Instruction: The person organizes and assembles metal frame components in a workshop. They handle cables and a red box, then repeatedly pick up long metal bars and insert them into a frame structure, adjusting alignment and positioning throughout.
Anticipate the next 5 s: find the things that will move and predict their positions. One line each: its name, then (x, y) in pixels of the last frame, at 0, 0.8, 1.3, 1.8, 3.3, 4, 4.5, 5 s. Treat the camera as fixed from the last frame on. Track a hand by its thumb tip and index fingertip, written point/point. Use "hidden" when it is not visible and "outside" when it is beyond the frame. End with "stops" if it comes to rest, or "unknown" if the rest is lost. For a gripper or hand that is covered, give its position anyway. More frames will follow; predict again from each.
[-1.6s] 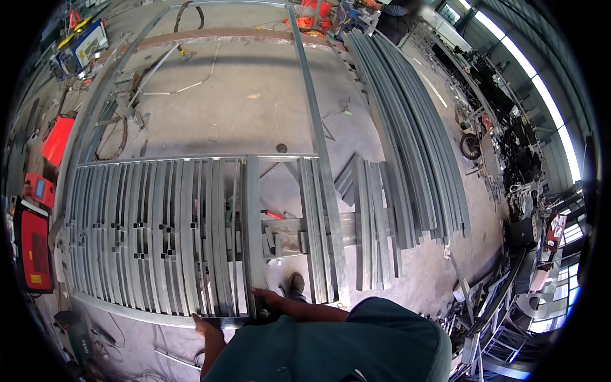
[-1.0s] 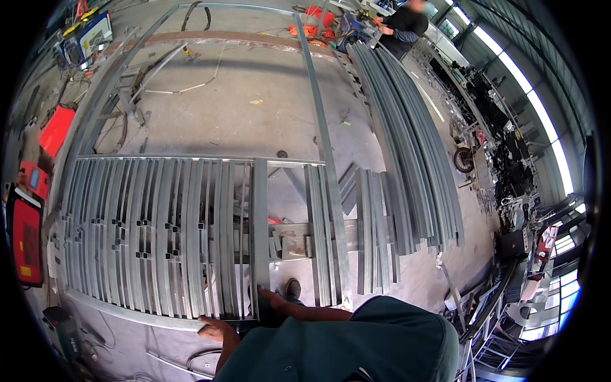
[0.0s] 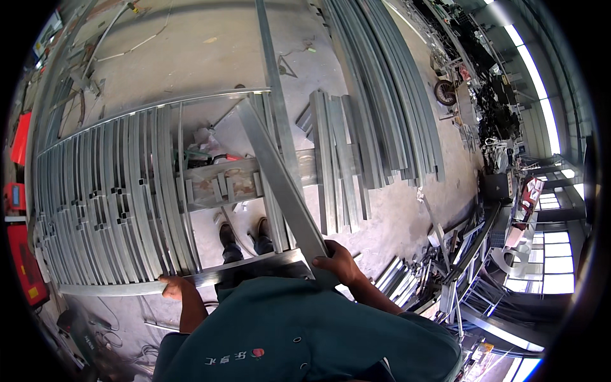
bundle of galvanized metal bars: (284, 186) (348, 156) (342, 159) stops
left hand: (159, 273)/(169, 289) (154, 276)/(162, 290) (159, 277)/(169, 290) (161, 274)/(172, 288) (164, 276)/(174, 288) (281, 230)/(275, 225) (277, 242)/(276, 237) (273, 243)/(270, 240)
right hand: (315, 260)/(319, 245) (347, 214)/(363, 205) (332, 202)/(345, 186) (273, 239)/(297, 219) (273, 231)/(289, 228) (272, 242)/(287, 228) (281, 198)/(294, 178) (282, 195)/(294, 179)

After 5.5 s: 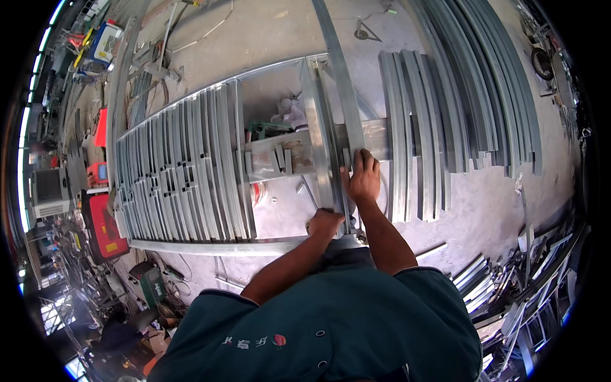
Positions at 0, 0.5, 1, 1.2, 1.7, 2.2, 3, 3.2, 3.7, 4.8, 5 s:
bundle of galvanized metal bars: (322, 143) (322, 144) (317, 141) (313, 143) (316, 143) (324, 141) (330, 143) (332, 142) (337, 141) (401, 129) (402, 131)
left hand: (341, 219)/(329, 218) (330, 198)/(341, 199) (336, 206)/(314, 207) (335, 209)/(314, 207) (337, 204)/(332, 207) (338, 202)/(326, 195) (347, 214)/(333, 212) (337, 206)/(337, 203) (351, 190)/(355, 207) (409, 197)/(392, 194) (378, 204)/(367, 194)
right hand: (344, 167)/(359, 150) (345, 168)/(360, 150) (341, 171)/(357, 153) (340, 172)/(355, 154) (341, 175)/(355, 155) (349, 169)/(357, 153) (353, 170)/(362, 156) (352, 168)/(362, 152) (356, 162)/(366, 153) (394, 157)/(420, 139) (396, 156)/(421, 138)

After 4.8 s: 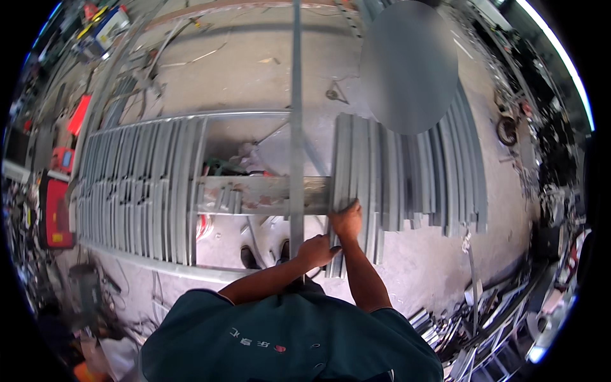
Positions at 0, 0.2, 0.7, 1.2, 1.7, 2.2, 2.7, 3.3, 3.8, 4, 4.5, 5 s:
bunch of short square tube pieces: (229, 200) (229, 200) (229, 200) (234, 197) (221, 191) (212, 195) (223, 248) (202, 249) (160, 242) (136, 259) (106, 294) (154, 266)
left hand: (340, 250)/(326, 245) (310, 252)/(301, 242) (184, 252)/(173, 243) (162, 260)/(157, 249) (159, 270)/(155, 259) (168, 237)/(165, 222) (201, 193)/(207, 178) (204, 265)/(205, 236) (179, 257)/(166, 228) (153, 272)/(146, 242) (114, 303)/(114, 278) (158, 265)/(158, 256)
right hand: (332, 213)/(360, 200) (334, 212)/(361, 199) (216, 244)/(225, 237) (231, 204)/(256, 195) (215, 197)/(226, 177) (214, 208)/(220, 183) (227, 255)/(230, 234) (216, 244)/(215, 230) (167, 245)/(172, 228) (144, 255)/(143, 244) (110, 291)/(114, 278) (147, 296)/(158, 281)

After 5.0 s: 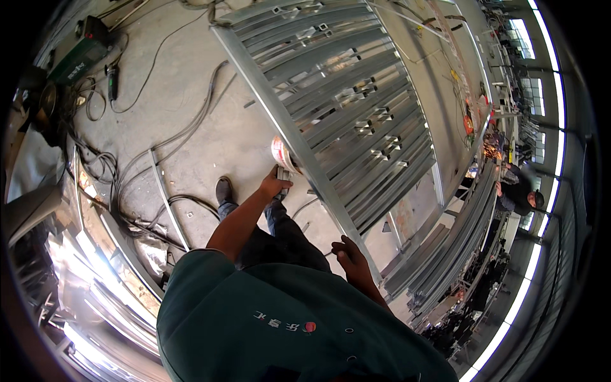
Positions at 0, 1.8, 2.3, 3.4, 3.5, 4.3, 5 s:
bunch of short square tube pieces: hidden hidden (386, 192) (367, 207) (366, 203) (310, 240) hidden
left hand: (289, 183)/(277, 163) (370, 155)/(377, 152) (394, 176)/(408, 175) (410, 156)/(418, 156) (400, 183)/(410, 184) (317, 255)/(328, 226) (327, 144)/(340, 135)
right hand: (340, 251)/(344, 236) (386, 185)/(398, 177) (373, 202)/(375, 183) (381, 214)/(373, 196) (381, 218)/(372, 194) (309, 243)/(302, 226) (274, 192)/(266, 191)

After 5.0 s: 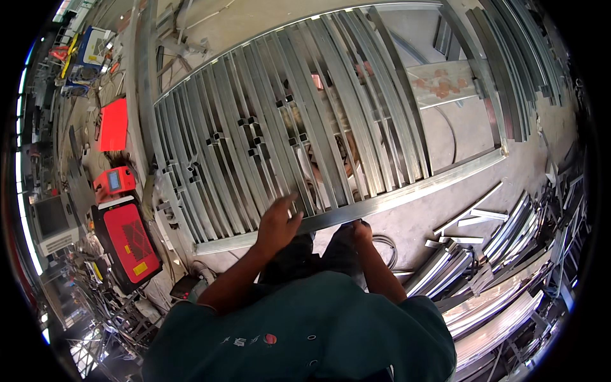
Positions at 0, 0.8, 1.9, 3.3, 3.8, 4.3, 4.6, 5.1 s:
bunch of short square tube pieces: hidden (283, 176) (261, 207) (230, 246) (237, 264) (242, 268) (242, 270) (245, 262)
left hand: (301, 215)/(295, 195) (286, 184)/(284, 165) (247, 221)/(275, 181) (229, 242)/(247, 213) (235, 266)/(259, 231) (232, 294)/(255, 239) (234, 292)/(253, 240) (237, 283)/(258, 232)
right hand: (353, 218)/(350, 222) (335, 153)/(343, 139) (264, 221)/(251, 199) (225, 251)/(212, 245) (226, 266)/(199, 254) (267, 152)/(260, 140) (272, 150)/(262, 145) (253, 162)/(244, 151)

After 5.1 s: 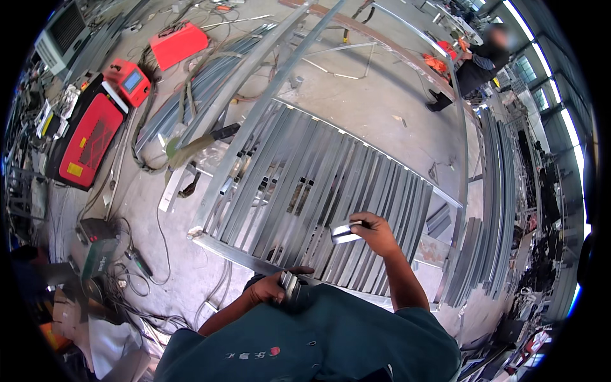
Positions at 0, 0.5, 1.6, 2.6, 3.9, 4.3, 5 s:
bunch of short square tube pieces: (292, 287) (306, 284) (339, 275) (342, 306) (340, 290) (337, 293) (334, 291)
left hand: (283, 301)/(310, 272) (298, 280)/(314, 269) (345, 286)/(337, 245) (306, 188)/(306, 173) (290, 209)/(288, 190) (239, 176)/(233, 172) (222, 192)/(231, 180)
right hand: (353, 230)/(351, 219) (312, 285)/(307, 271) (347, 275)/(333, 262) (363, 304)/(343, 283) (367, 289)/(343, 271) (363, 294)/(340, 274) (361, 291)/(336, 274)

